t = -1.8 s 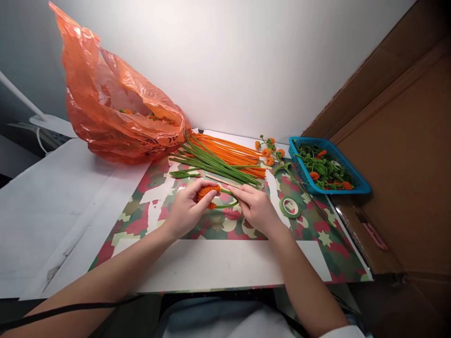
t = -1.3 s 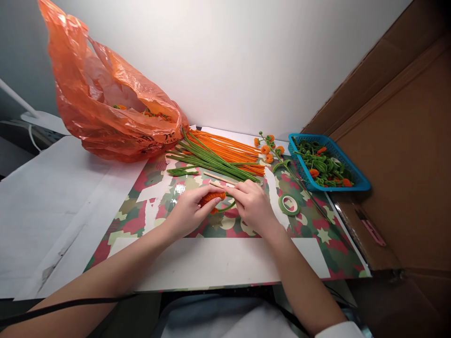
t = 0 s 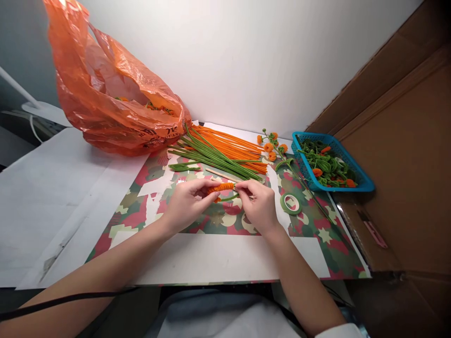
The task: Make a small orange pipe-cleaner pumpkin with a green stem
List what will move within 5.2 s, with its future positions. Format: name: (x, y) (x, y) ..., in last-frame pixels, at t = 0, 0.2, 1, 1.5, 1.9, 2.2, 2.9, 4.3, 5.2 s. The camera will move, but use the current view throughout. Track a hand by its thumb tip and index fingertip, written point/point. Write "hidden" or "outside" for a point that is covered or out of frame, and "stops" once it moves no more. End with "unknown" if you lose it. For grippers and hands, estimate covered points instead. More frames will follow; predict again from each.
orange pipe-cleaner coil on a green stem: (223, 189) (223, 189) (222, 188) (223, 187) (222, 187) (222, 190) (221, 194) (224, 203) (216, 203)
left hand: (221, 191)/(223, 187) (222, 192)/(223, 187) (220, 187)/(219, 183) (219, 187)/(217, 182) (220, 188)/(218, 184) (222, 192)/(221, 190) (219, 187)/(216, 199) (231, 214)/(232, 185) (219, 204)/(214, 207)
right hand: (240, 188)/(232, 191) (235, 189)/(231, 191) (230, 189)/(234, 190) (233, 188)/(237, 189) (235, 191)/(235, 192) (235, 192)/(234, 194) (231, 191)/(234, 192) (241, 180)/(237, 189) (234, 185)/(234, 198)

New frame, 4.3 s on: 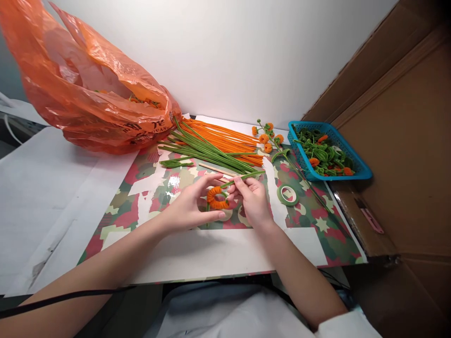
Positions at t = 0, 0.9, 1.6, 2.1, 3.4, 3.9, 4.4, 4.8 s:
orange pipe-cleaner coil on a green stem: (218, 198) (210, 198) (223, 192) (227, 188) (230, 197) (221, 195) (225, 195) (224, 198)
left hand: (225, 209)/(226, 179) (214, 199)/(209, 203) (228, 205)/(226, 207) (224, 199)/(218, 213) (227, 215)/(213, 220) (227, 201)/(223, 201) (225, 204)/(218, 192) (226, 204)/(223, 197)
right hand: (234, 174)/(231, 183) (227, 179)/(228, 192) (248, 166)/(244, 172) (236, 173)/(235, 182) (238, 172)/(238, 179) (230, 179)/(233, 181) (236, 173)/(239, 180) (232, 177)/(235, 182)

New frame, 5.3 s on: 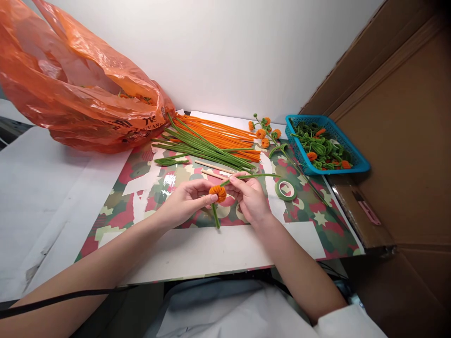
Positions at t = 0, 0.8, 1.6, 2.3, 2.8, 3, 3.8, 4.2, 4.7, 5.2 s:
orange pipe-cleaner coil on a green stem: (218, 193) (212, 194) (214, 191) (217, 191) (215, 190) (215, 191) (213, 181) (210, 176) (208, 182) (214, 179)
left hand: (222, 196)/(219, 196) (218, 200)/(211, 194) (218, 192)/(216, 192) (217, 193)/(216, 191) (217, 191)/(215, 193) (217, 190)/(216, 194) (208, 178)/(209, 178) (200, 167)/(198, 171) (198, 169)/(206, 171) (201, 173)/(200, 171)
right hand: (229, 175)/(234, 178) (220, 184)/(225, 182) (216, 189)/(213, 191) (218, 188)/(216, 185) (213, 193)/(212, 190) (214, 191)/(212, 188) (223, 181)/(225, 182) (224, 179)/(227, 182) (222, 194)/(218, 195) (230, 181)/(233, 180)

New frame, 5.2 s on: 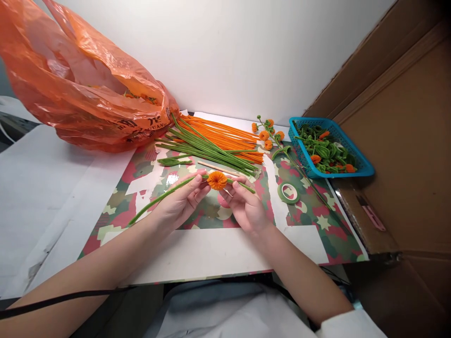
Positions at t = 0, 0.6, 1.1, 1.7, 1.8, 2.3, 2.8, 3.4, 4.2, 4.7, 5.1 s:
orange pipe-cleaner coil on a green stem: (217, 180) (218, 181) (212, 184) (214, 187) (214, 188) (210, 191) (210, 197) (215, 189) stops
left hand: (204, 174)/(203, 172) (214, 181)/(211, 178) (218, 187)/(210, 180) (221, 190)/(220, 180) (222, 191)/(223, 181) (217, 185)/(217, 188) (219, 185)/(215, 194) (216, 189)/(225, 184) (214, 182)/(221, 180) (218, 188)/(220, 186) (220, 197)/(221, 188)
right hand: (234, 183)/(236, 181) (231, 180)/(235, 183) (223, 191)/(221, 193) (216, 196)/(215, 197) (216, 195)/(217, 196) (215, 195)/(219, 191) (216, 198)/(209, 199) (229, 186)/(232, 185) (214, 197)/(221, 194) (217, 190)/(220, 191) (221, 189)/(223, 190)

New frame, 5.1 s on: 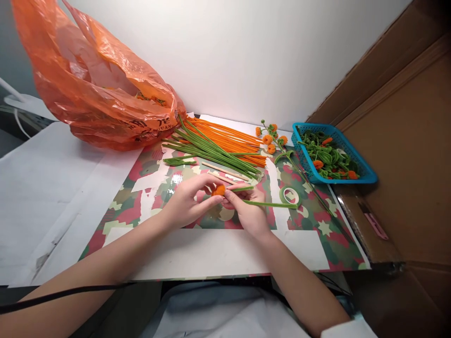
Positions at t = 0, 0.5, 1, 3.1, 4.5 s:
right hand: (224, 190)/(226, 190) (224, 200)/(213, 202) (226, 199)/(215, 195) (221, 192)/(225, 192) (225, 192)/(217, 186)

